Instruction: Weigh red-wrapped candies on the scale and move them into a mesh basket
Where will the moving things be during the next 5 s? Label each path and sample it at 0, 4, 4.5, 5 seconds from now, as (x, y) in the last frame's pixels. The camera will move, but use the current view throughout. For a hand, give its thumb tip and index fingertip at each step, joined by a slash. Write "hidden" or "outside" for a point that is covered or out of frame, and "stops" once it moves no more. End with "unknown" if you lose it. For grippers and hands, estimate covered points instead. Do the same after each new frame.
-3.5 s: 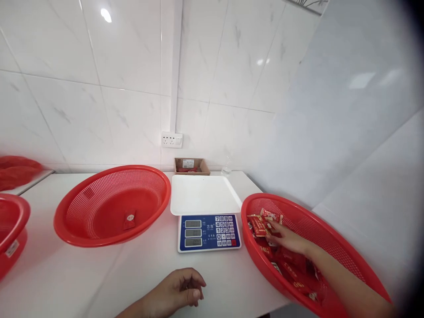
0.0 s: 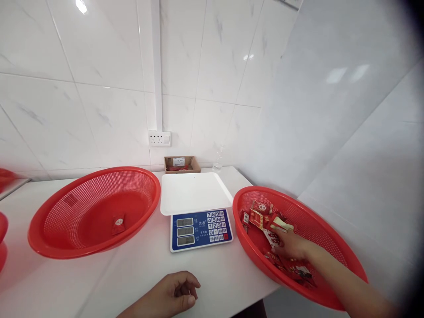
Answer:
right hand: (274, 250)/(271, 231) (259, 252)/(247, 226) (248, 231)/(242, 233) (259, 230)/(252, 225)

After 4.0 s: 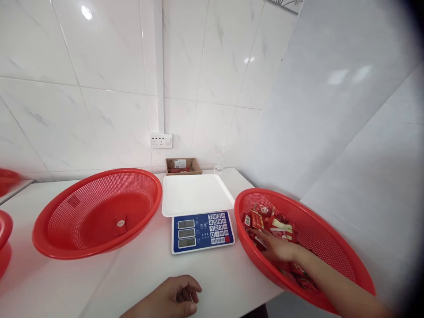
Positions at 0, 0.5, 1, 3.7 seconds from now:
small red-wrapped candies: hidden hidden (252, 221) (200, 184)
right hand: (261, 255)/(249, 228) (250, 233)/(244, 236) (261, 232)/(254, 227) (257, 235)/(262, 233)

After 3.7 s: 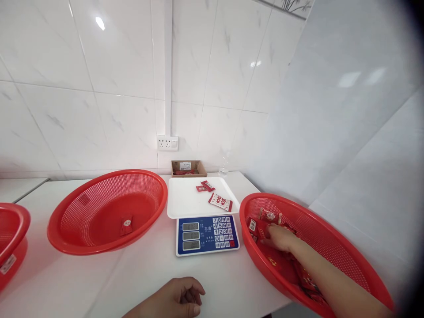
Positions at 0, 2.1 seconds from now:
right hand: (263, 241)/(269, 239) (266, 224)/(258, 223)

